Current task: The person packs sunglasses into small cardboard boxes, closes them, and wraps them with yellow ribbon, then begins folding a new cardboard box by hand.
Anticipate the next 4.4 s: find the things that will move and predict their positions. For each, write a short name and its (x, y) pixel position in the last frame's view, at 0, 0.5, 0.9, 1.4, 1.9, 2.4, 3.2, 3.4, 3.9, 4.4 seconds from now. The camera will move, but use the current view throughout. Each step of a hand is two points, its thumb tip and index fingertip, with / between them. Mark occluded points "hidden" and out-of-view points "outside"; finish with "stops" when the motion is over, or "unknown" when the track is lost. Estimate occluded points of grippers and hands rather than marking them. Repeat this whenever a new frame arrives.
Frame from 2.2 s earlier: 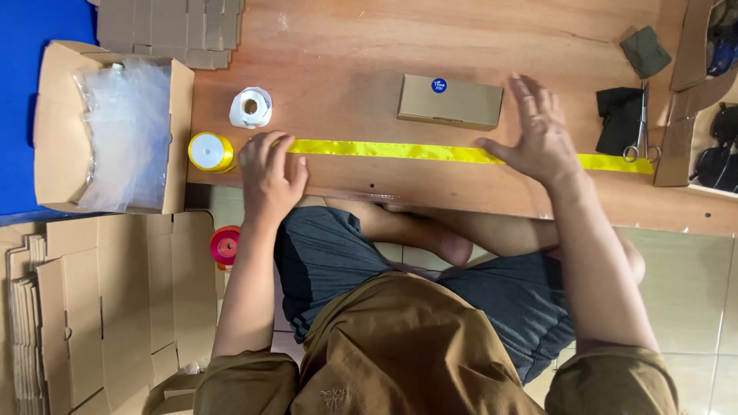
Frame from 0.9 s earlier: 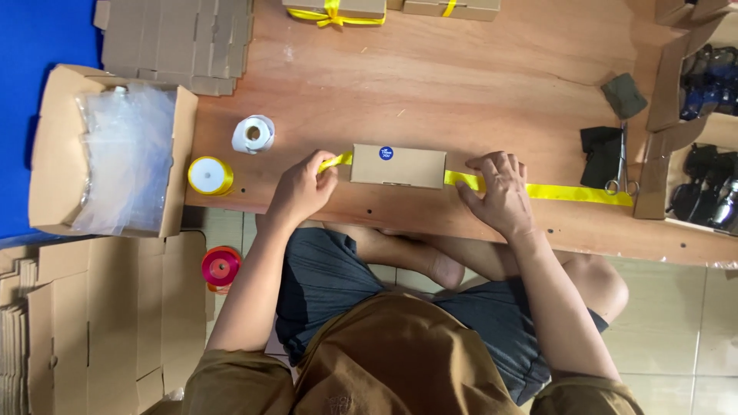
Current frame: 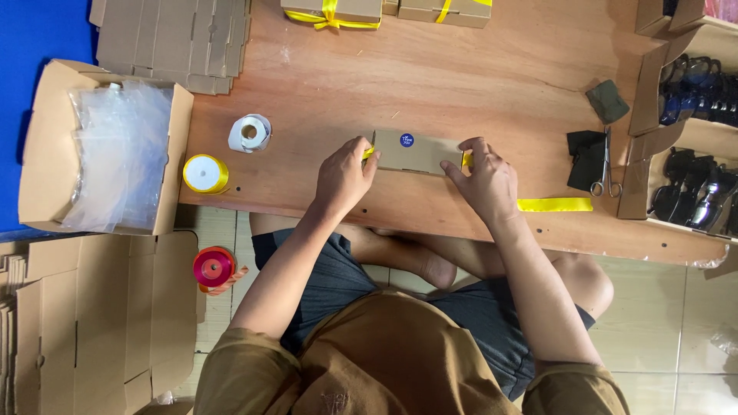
small cardboard box with blue sticker: (417, 153) (416, 156) (417, 157) (416, 158) (421, 160) stops
yellow ribbon strip: (466, 159) (443, 165) (426, 165) (429, 154) (434, 158) (441, 166) (438, 170) (438, 169) (430, 168) (421, 168)
left hand: (378, 156)/(367, 154) (399, 158)/(395, 153) (401, 162)/(397, 151) (409, 157)/(400, 154) (414, 163)/(409, 163) (419, 164)/(417, 165) (420, 168)/(418, 167) (420, 167)/(418, 166) (401, 171)/(413, 176) (402, 170)/(407, 175)
right hand: (445, 167)/(466, 149) (427, 169)/(438, 148) (409, 167)/(412, 147) (419, 153)/(425, 154) (433, 169)/(443, 159) (424, 183)/(418, 176) (393, 189)/(386, 186) (394, 187)/(387, 185) (402, 196)/(403, 191) (431, 158)/(439, 153)

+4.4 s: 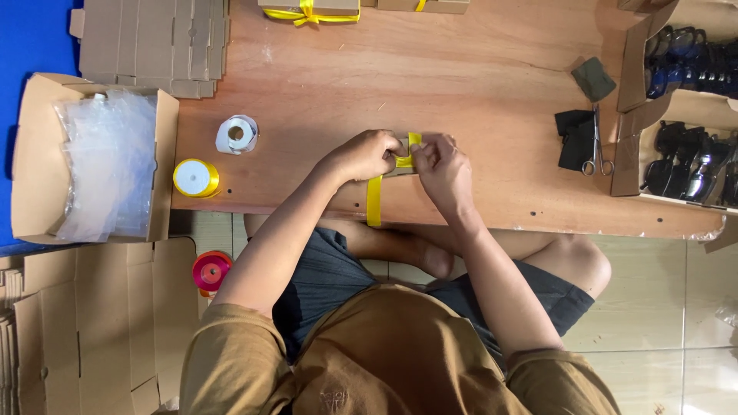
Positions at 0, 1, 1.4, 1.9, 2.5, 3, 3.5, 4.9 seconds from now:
small cardboard box with blue sticker: (409, 154) (411, 157) (412, 158) (412, 155) (412, 152) (425, 150) (427, 150) (406, 145)
yellow ribbon strip: (407, 159) (414, 161) (413, 159) (414, 156) (416, 154) (426, 146) (429, 148) (408, 147)
left hand: (388, 162)/(394, 167) (395, 144)/(391, 145) (393, 147)/(390, 147) (397, 144)/(394, 141) (399, 142)/(390, 146) (402, 138)/(403, 144) (401, 141)/(402, 152) (397, 162)/(398, 157)
right hand: (416, 148)/(423, 144) (428, 176)/(422, 179) (424, 181)/(422, 185) (438, 174)/(432, 177) (445, 164)/(440, 158) (456, 156)/(451, 142) (458, 157)/(453, 143) (423, 162)/(424, 160)

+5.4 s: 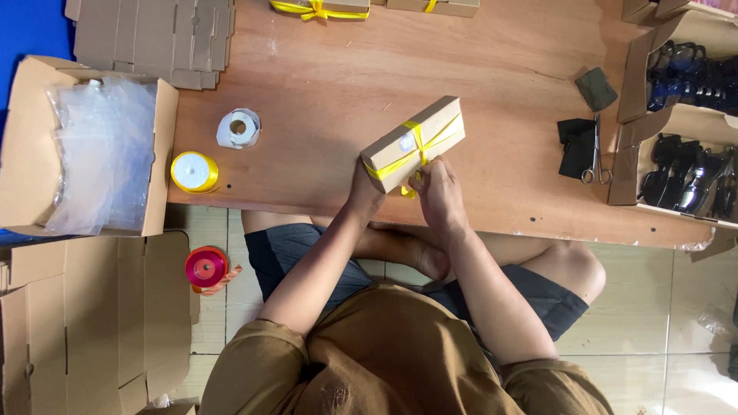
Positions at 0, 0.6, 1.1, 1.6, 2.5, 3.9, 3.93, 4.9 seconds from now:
small cardboard box with blue sticker: (413, 144) (427, 140) (425, 147) (425, 148) (439, 146) (445, 141) stops
yellow ribbon strip: (421, 148) (427, 148) (427, 150) (435, 146) (452, 142) (452, 125) (453, 126) (460, 143)
left hand: (400, 151)/(404, 145) (423, 161)/(404, 126) (424, 162)/(426, 143) (429, 149)/(423, 149) (444, 148)/(441, 149) (451, 140)/(448, 142) (451, 139)/(448, 142) (458, 136)/(454, 142)
right hand: (425, 168)/(428, 168) (440, 157)/(434, 162) (436, 157)/(439, 163) (445, 158)/(445, 159) (448, 145)/(457, 137) (457, 141)/(463, 120) (459, 141)/(464, 122) (470, 151)/(464, 144)

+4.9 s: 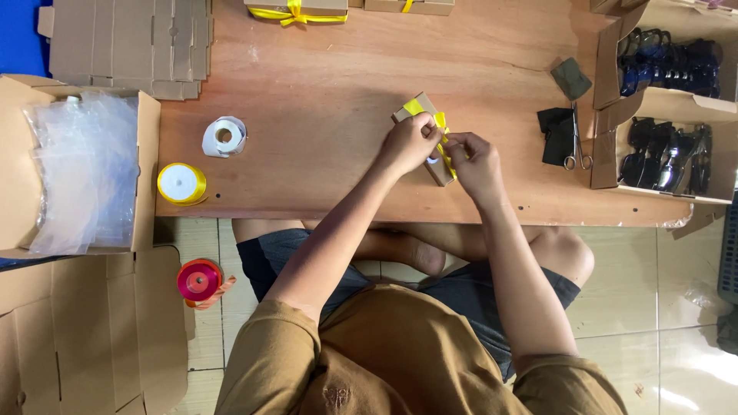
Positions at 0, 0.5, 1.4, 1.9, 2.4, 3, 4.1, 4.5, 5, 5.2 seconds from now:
small cardboard box with blue sticker: (430, 139) (426, 135) (421, 140) (415, 140) (414, 142) (412, 144) (412, 142) (412, 140) (391, 143) (389, 147)
yellow ribbon strip: (442, 139) (439, 126) (428, 119) (426, 116) (427, 117) (418, 150) (419, 147) (420, 149) (465, 130) (465, 129)
left hand: (439, 132)/(435, 138) (428, 129)/(424, 130) (407, 144)/(411, 129) (391, 144)/(389, 139) (391, 144)/(388, 141) (395, 145)/(394, 143) (399, 164)/(395, 140) (399, 162)/(392, 138) (371, 166)/(367, 139) (369, 168)/(367, 145)
right hand: (452, 147)/(446, 140) (432, 166)/(427, 168) (453, 145)/(476, 115) (469, 126)/(468, 126) (468, 126)/(467, 127) (457, 126)/(464, 125) (443, 135)/(447, 130) (474, 121)/(482, 107) (551, 90)/(547, 90) (533, 108)/(583, 75)

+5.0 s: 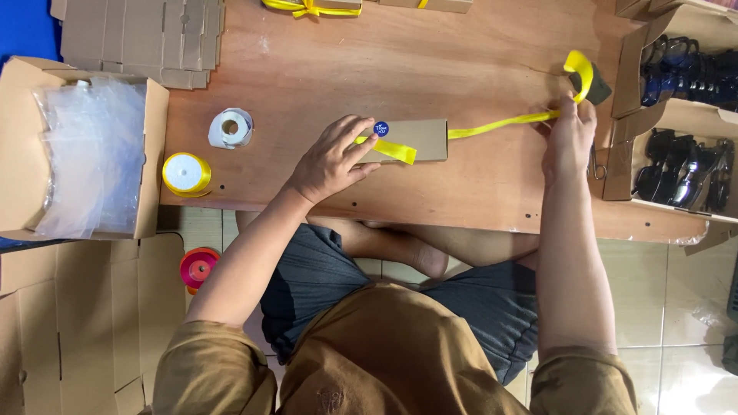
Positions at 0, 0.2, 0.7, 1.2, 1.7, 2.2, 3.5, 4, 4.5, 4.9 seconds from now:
yellow ribbon strip: (479, 130) (479, 130) (472, 130) (470, 131) (453, 132) (455, 140) (416, 138) (414, 129) (419, 143) (415, 140)
left hand: (380, 163)/(378, 135) (378, 165)/(378, 141) (383, 167)/(383, 141) (382, 163)/(390, 145) (378, 161)/(389, 143) (377, 162)/(382, 141) (383, 133)/(383, 141) (388, 128)/(386, 129) (391, 128)/(391, 130) (393, 130)/(394, 132)
right hand: (571, 93)/(567, 93) (551, 111)/(607, 79) (402, 157)/(418, 157) (407, 154)/(419, 152) (462, 142)/(469, 136) (470, 145)/(472, 148) (428, 145)/(433, 146) (423, 145)/(428, 143) (398, 157)/(398, 151) (390, 159)/(389, 142)

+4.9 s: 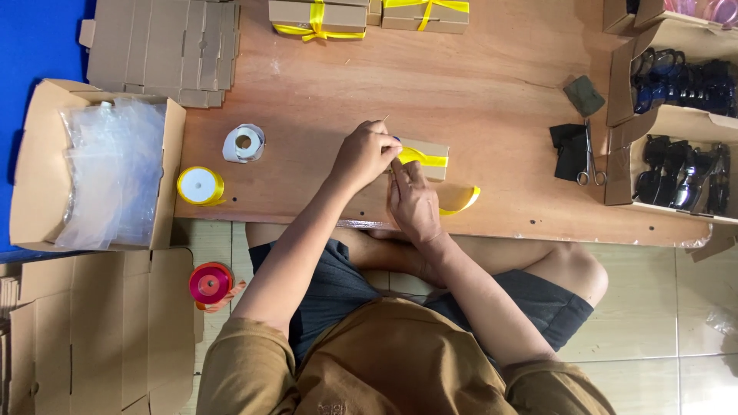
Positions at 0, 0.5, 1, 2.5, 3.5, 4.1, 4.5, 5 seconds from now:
yellow ribbon strip: (415, 158) (412, 156) (410, 158) (407, 157) (405, 156) stops
left hand: (395, 150)/(395, 152) (391, 149)/(395, 159) (392, 148)/(392, 151) (385, 150)/(390, 146) (392, 144)/(378, 142) (391, 157)/(382, 155) (379, 142)/(372, 142) (383, 134)/(379, 135)
right hand: (392, 176)/(391, 160) (384, 180)/(390, 162) (436, 162)/(428, 160) (420, 159)/(426, 160) (419, 161)/(425, 162) (419, 163)/(424, 162) stops

